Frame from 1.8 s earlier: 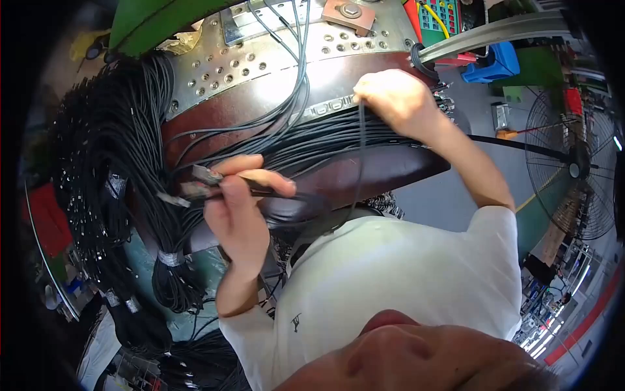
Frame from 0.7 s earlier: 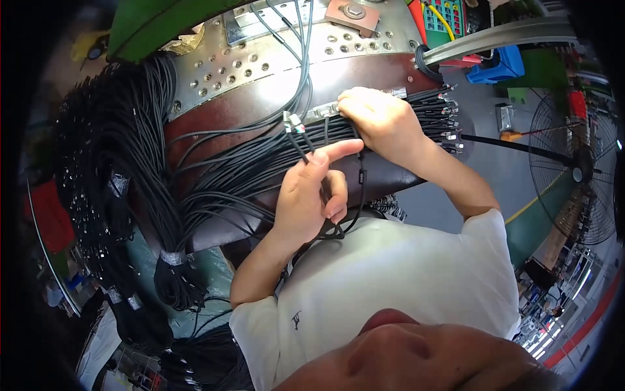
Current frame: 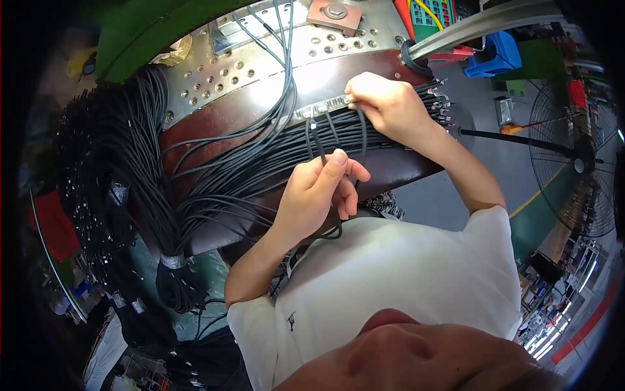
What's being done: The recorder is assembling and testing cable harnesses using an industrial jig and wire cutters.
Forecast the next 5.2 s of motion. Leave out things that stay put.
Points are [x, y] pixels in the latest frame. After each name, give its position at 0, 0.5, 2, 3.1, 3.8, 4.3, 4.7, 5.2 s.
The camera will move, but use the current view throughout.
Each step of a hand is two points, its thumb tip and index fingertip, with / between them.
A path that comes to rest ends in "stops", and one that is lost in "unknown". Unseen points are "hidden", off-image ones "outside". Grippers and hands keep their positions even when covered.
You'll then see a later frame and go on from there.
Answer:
slotted metal jig bar: [337, 103] [337, 103] [345, 103] [338, 102] [342, 104] [326, 111] [266, 28] [261, 29]
slotted metal jig bar: [259, 26] [259, 26] [259, 26] [259, 26] [261, 33] [283, 84] stops
bunch of black connector cables: [330, 156] [335, 155] [347, 158] [346, 157] [346, 157] [348, 159] [276, 88] [289, 79]
bunch of black connector cables: [288, 76] [288, 76] [288, 76] [283, 73] [281, 97] hidden hidden hidden
black comb-shaped plastic runner: hidden hidden hidden hidden [266, 29] [296, 87] stops
left hand: [339, 149]/[361, 178] [347, 146]/[371, 178] [347, 226]/[341, 221] [280, 37]/[289, 34] [282, 90]/[286, 118] [157, 172]/[195, 165] [272, 53]/[295, 67] [224, 28]/[222, 21]
right hand: [360, 102]/[357, 96] [364, 97]/[354, 88] [364, 106]/[370, 96] [371, 94]/[362, 88] [291, 49]/[285, 37] [335, 122]/[323, 102] [271, 27]/[260, 19] [297, 25]/[288, 15]

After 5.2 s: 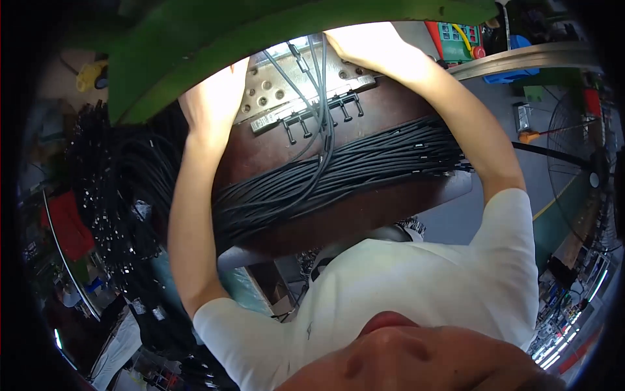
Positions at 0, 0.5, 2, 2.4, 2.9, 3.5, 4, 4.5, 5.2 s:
slotted metal jig bar: [285, 47] [292, 44] hidden hidden hidden hidden hidden [285, 48] [280, 135]
bunch of black connector cables: [317, 103] [321, 97] [329, 96] [327, 98] [321, 100] [332, 96] [337, 94] [330, 94] [351, 186]
left hand: [243, 43]/[240, 35] [267, 46]/[271, 27] [291, 41]/[269, 25] [282, 44]/[262, 32] [275, 46]/[256, 38] [258, 47]/[249, 40] [246, 41]/[240, 35] [224, 41]/[226, 40] [261, 142]/[237, 128]
right hand: [323, 38]/[312, 27] [324, 36]/[317, 25] [349, 26]/[349, 16] [346, 32]/[348, 22] [352, 36]/[352, 27] [349, 23]/[348, 15] [335, 24]/[335, 16] [328, 18]/[330, 11] [439, 34]/[452, 10]

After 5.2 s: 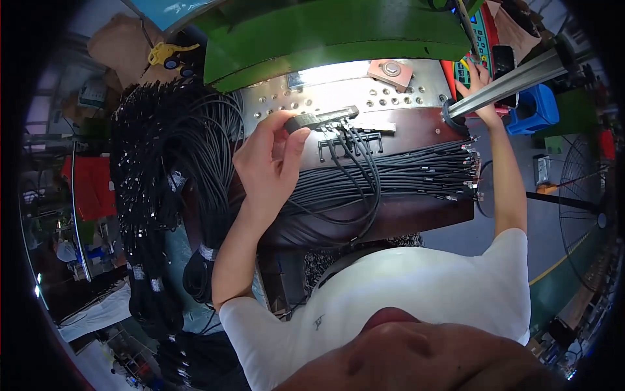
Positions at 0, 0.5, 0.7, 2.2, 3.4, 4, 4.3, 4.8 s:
slotted metal jig bar: [322, 118] [321, 119] [330, 85] [366, 72] [355, 74] [353, 73] [335, 78] [349, 117]
bunch of black connector cables: [363, 171] [366, 170] [362, 164] [368, 162] [369, 160] [376, 162] [368, 167] [376, 177]
yellow-handled wire cutters: [467, 68] [508, 93] [480, 190] [394, 133] [401, 127] [436, 123] [526, 132] [465, 79]
left hand: [305, 131]/[290, 118] [325, 121]/[305, 108] [352, 100]/[323, 79] [382, 77]/[361, 58] [372, 73]/[350, 58] [376, 78]/[353, 63] [343, 81]/[333, 65] [299, 122]/[305, 112]
right hand: [458, 81]/[470, 59] [518, 105]/[520, 95] [508, 176]/[500, 173] [429, 147]/[422, 107] [444, 136]/[422, 104] [457, 135]/[440, 90] [515, 113]/[529, 99] [474, 65]/[477, 58]

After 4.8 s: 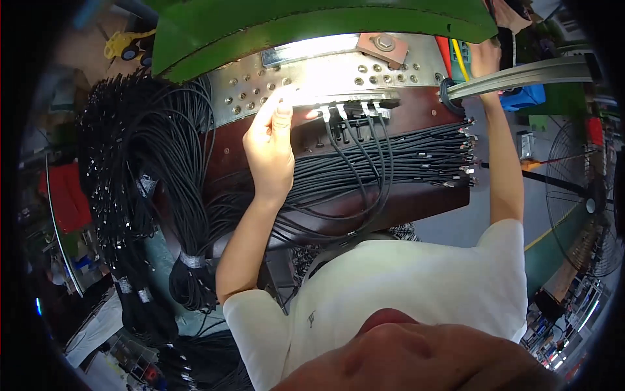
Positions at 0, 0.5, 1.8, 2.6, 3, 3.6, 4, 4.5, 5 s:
slotted metal jig bar: [337, 98] [336, 99] [321, 52] hidden hidden hidden [308, 52] [308, 52] hidden
bunch of black connector cables: [369, 166] [371, 167] [345, 95] [343, 95] [344, 96] [346, 104] [336, 126] stops
left hand: [278, 105]/[285, 93] [285, 106]/[293, 90] [295, 49]/[298, 37] [301, 45]/[280, 35] [307, 47]/[285, 33] [302, 49]/[282, 39] [262, 113]/[256, 82] [269, 245]/[268, 238] [270, 235]/[267, 227]
right hand: [471, 44]/[473, 37] [352, 108]/[343, 86] [356, 50]/[352, 36] [367, 55]/[361, 48] [364, 50]/[362, 40] [366, 49]/[367, 37] [444, 99]/[437, 80] [425, 213]/[425, 204] [424, 202]/[425, 194]

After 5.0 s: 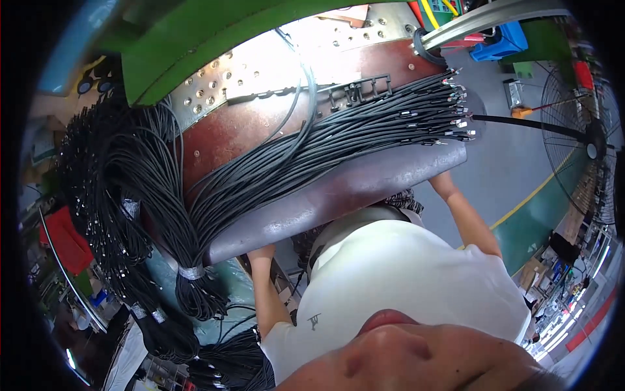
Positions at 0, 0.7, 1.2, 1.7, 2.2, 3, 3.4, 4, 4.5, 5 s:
slotted metal jig bar: [291, 86] [291, 86] [291, 82] [324, 76] [340, 73] [363, 68] [363, 68] [363, 68] [358, 104] [358, 102]
bunch of black connector cables: hidden hidden [219, 194] [232, 193] [418, 120] [413, 111] [422, 96] [424, 149] [349, 160] [324, 169]
black comb-shaped plastic runner: [353, 91] [394, 64] hidden hidden hidden hidden hidden hidden hidden hidden
left hand: [267, 229]/[262, 221] [385, 166]/[379, 114] [222, 200]/[216, 182] [242, 200]/[237, 194] [457, 117]/[447, 131] [378, 207]/[382, 156] [369, 184]/[373, 176] [425, 161]/[432, 172] [355, 160]/[376, 158] [322, 171]/[359, 171]
right hand: [418, 163]/[417, 155] [423, 72]/[421, 60] [338, 87]/[333, 61] [366, 78]/[359, 60] [369, 176]/[358, 157] [431, 62]/[405, 80] [450, 64]/[428, 67] [450, 77]/[396, 67] [368, 123]/[355, 111] [355, 126]/[333, 119]

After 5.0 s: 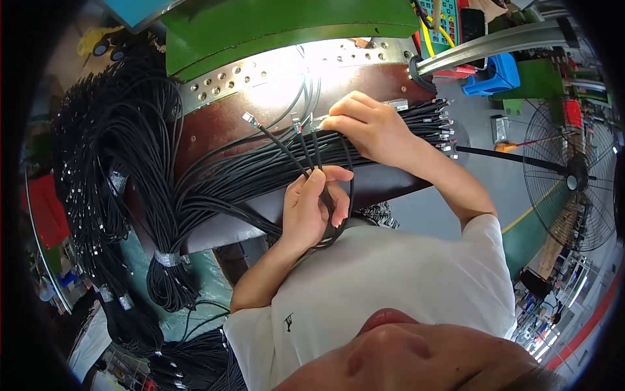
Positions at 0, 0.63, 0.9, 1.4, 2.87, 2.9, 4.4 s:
bunch of black connector cables: [314, 168] [323, 163] [320, 165] [340, 156] [357, 169] [357, 169] [370, 165]
left hand: [313, 168]/[347, 174] [323, 167]/[355, 176] [319, 156]/[349, 153] [345, 154]/[379, 169] [355, 184]/[371, 201] [358, 182]/[374, 198] [351, 178]/[356, 194]
right hand: [348, 135]/[330, 124] [346, 134]/[329, 120] [355, 122]/[358, 109] [365, 126]/[352, 116] [380, 115]/[382, 108] [377, 117]/[379, 111] [391, 117]/[383, 108]

